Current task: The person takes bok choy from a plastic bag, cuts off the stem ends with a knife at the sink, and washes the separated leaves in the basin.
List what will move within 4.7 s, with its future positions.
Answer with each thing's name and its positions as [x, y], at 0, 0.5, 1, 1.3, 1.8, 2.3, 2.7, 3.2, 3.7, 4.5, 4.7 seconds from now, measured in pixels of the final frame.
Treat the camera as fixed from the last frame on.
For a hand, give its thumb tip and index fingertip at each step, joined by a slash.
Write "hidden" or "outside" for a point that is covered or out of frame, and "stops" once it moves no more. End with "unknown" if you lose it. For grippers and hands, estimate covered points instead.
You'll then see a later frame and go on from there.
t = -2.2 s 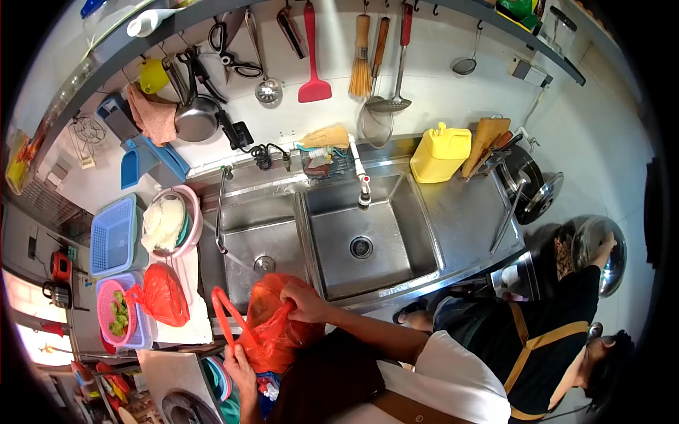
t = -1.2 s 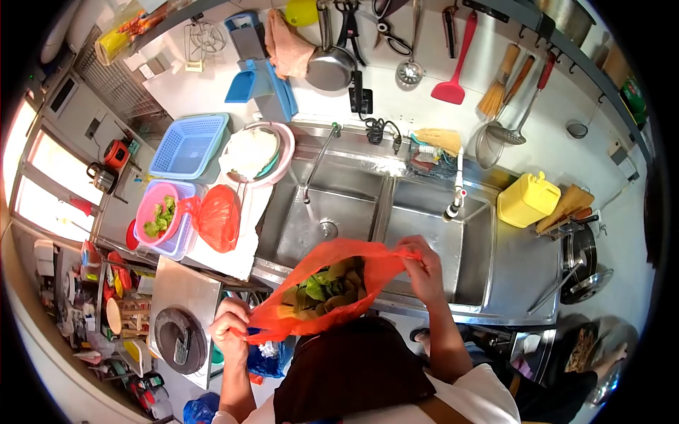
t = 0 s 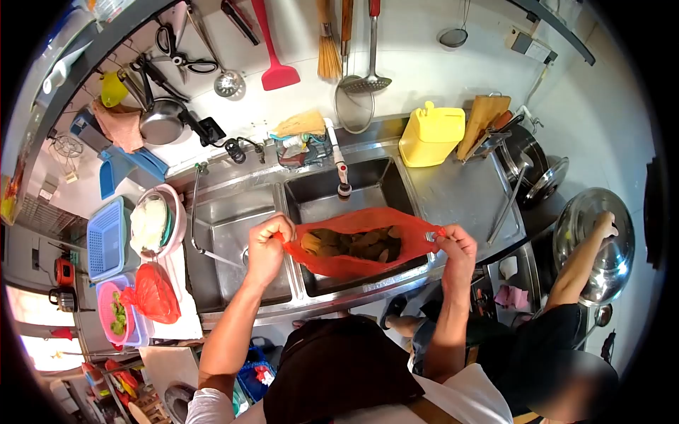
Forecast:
open red plastic bag of greens: [355, 245] [339, 248] [213, 330] [180, 368] [140, 406] [137, 398] [154, 388] [160, 383] [151, 391] [158, 378] [157, 377]
left hand: [284, 240]/[286, 242] [276, 254]/[270, 259] [97, 368]/[115, 377] [93, 402]/[109, 403] [83, 397]/[90, 405] [97, 395]/[96, 397] [140, 417]/[126, 411] [170, 396]/[173, 398] [151, 404]/[147, 404] [142, 401]/[133, 401] [146, 408]/[141, 405]
right hand: [440, 237]/[437, 235] [396, 233]/[395, 229] [403, 340]/[395, 314] [244, 355]/[245, 339] [137, 414]/[135, 409] [151, 402]/[148, 400] [170, 378]/[171, 377] [174, 380]/[172, 374] [142, 410]/[138, 408] [159, 373]/[152, 368] [144, 378]/[138, 376]

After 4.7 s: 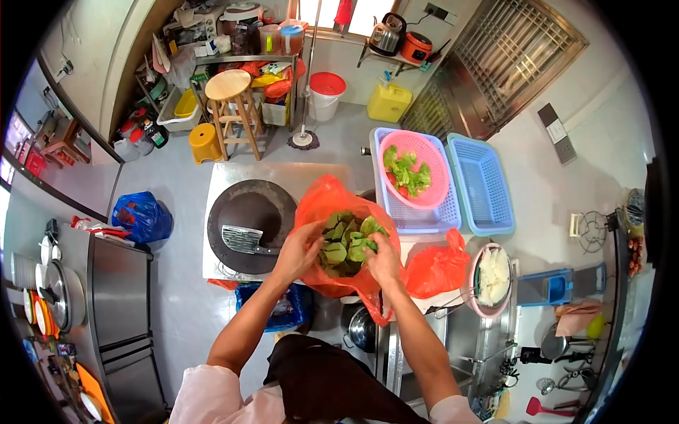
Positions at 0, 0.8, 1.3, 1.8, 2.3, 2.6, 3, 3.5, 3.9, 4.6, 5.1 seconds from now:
head of bok choy: [342, 246] [337, 290] [304, 318] [262, 341] [266, 355] [268, 351] [275, 355] [272, 365] [264, 371] [211, 361] [224, 351]
left hand: [321, 240]/[323, 223] [343, 315]/[343, 294] [322, 352]/[298, 323] [278, 366]/[281, 341] [298, 370]/[292, 346] [297, 365]/[281, 341] [287, 365]/[262, 351] [271, 364]/[253, 356] [260, 365]/[245, 357] [198, 373]/[220, 350] [202, 356]/[234, 350]
right hand: [367, 249]/[372, 238] [369, 307]/[367, 300] [331, 329]/[327, 325] [296, 346]/[297, 333] [293, 360]/[301, 337] [310, 344]/[307, 332] [303, 346]/[301, 335] [300, 356]/[293, 347] [305, 356]/[298, 354] [277, 344]/[276, 323] [271, 344]/[265, 333]

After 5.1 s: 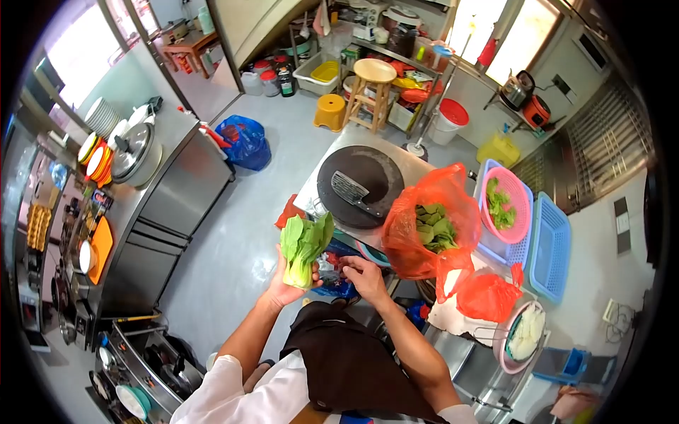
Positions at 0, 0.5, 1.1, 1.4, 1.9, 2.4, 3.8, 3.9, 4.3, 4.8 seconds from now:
head of bok choy: [302, 250] [372, 257] [457, 353] [454, 375] [458, 380] [454, 380] [457, 380] [456, 383] [441, 410] [421, 422]
small wooden-handled knife: hidden hidden hidden hidden hidden hidden [465, 388] [466, 387] [421, 410] outside
left hand: [277, 245]/[313, 254] [357, 246]/[382, 268] [463, 334]/[453, 359] [465, 364]/[450, 380] [461, 381]/[457, 385] [445, 390]/[452, 390] [453, 383]/[464, 376] [452, 385]/[465, 382] [434, 413]/[443, 408] outside
right hand: [347, 268]/[344, 259] [412, 292]/[412, 285] [466, 371]/[464, 370] [445, 418]/[444, 416] unknown

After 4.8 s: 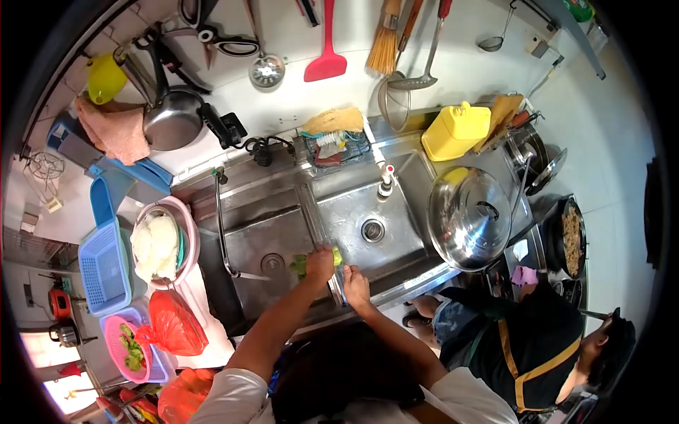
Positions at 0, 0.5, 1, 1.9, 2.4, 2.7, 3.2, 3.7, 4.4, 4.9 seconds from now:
head of bok choy: [316, 261] [320, 262] [322, 261] [326, 259] [328, 258] [322, 275] [272, 292] [265, 297] [262, 295] [271, 294]
small wooden-handled knife: [339, 275] [341, 273] [338, 271] [338, 266] [337, 266] [341, 272] [269, 273] [266, 269] [265, 267] [275, 268]
left hand: [327, 258]/[325, 251] [327, 254]/[324, 250] [328, 255]/[325, 249] [329, 256]/[325, 249] [332, 260]/[324, 249] [327, 273]/[320, 265] [269, 277]/[269, 279] [255, 282]/[259, 279] [246, 282]/[255, 284] [252, 280]/[259, 278]
right hand: [347, 266]/[349, 272] [343, 269]/[349, 276] [341, 264]/[347, 269] [343, 268]/[345, 273] [340, 268]/[344, 274] [342, 272]/[348, 276] [270, 274]/[274, 280] [264, 282]/[267, 279] [259, 274]/[259, 275] [264, 275]/[273, 275]

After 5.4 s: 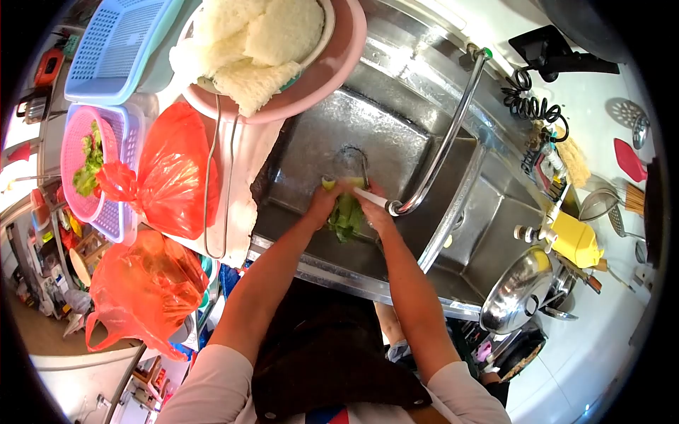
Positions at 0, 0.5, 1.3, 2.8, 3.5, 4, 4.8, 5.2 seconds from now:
head of bok choy: [344, 210] [348, 210] [351, 215] [345, 218] [337, 209] [334, 215] [324, 219] [327, 213]
small wooden-handled knife: [367, 181] [375, 179] [375, 183] [360, 193] [365, 182] [360, 187] [353, 194] [368, 182]
left hand: [339, 178]/[342, 180] [340, 184]/[342, 183] [337, 175]/[355, 183] [341, 195]/[341, 197] [341, 181]/[343, 181] [344, 192]/[342, 191] [344, 205]/[342, 208] [340, 192]/[346, 199]
right hand: [351, 188]/[355, 184] [362, 184]/[363, 182] [358, 196]/[360, 185] [346, 200]/[347, 189] [346, 189]/[354, 180] [348, 202]/[348, 193] [345, 210]/[349, 202] [353, 196]/[353, 189]

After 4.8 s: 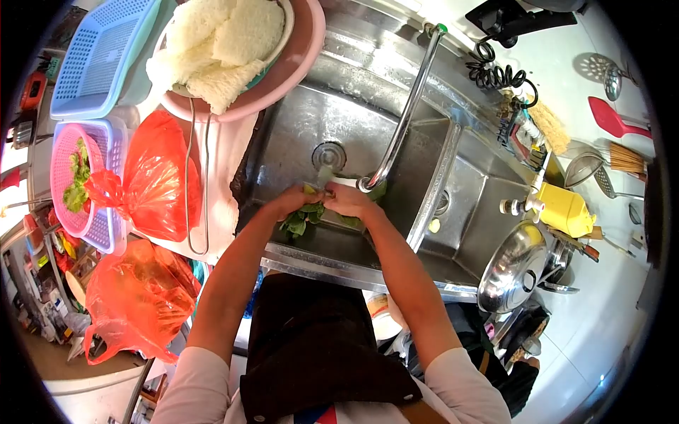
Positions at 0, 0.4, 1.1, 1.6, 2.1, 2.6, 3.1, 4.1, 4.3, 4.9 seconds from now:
head of bok choy: [306, 212] [307, 205] [319, 203] [318, 212] [318, 211] [308, 211] [317, 206] [312, 207] [307, 209] [291, 186]
small wooden-handled knife: [331, 184] [345, 172] [343, 181] [344, 182] [335, 179] [338, 180] [338, 184] [349, 187] stops
left hand: [323, 195]/[322, 199] [317, 182]/[325, 189] [321, 184]/[323, 181] [319, 190]/[324, 189] [319, 191]/[325, 193] [313, 193]/[320, 191] [322, 193]/[315, 184] [320, 178]/[324, 183] [309, 172]/[315, 176] [325, 181]/[324, 177]
right hand: [324, 200]/[328, 193] [332, 186]/[331, 180] [331, 178]/[334, 181] [329, 189]/[326, 186] [329, 184]/[328, 180] [332, 194]/[331, 191] [322, 185]/[323, 185] [332, 186]/[329, 181] stops

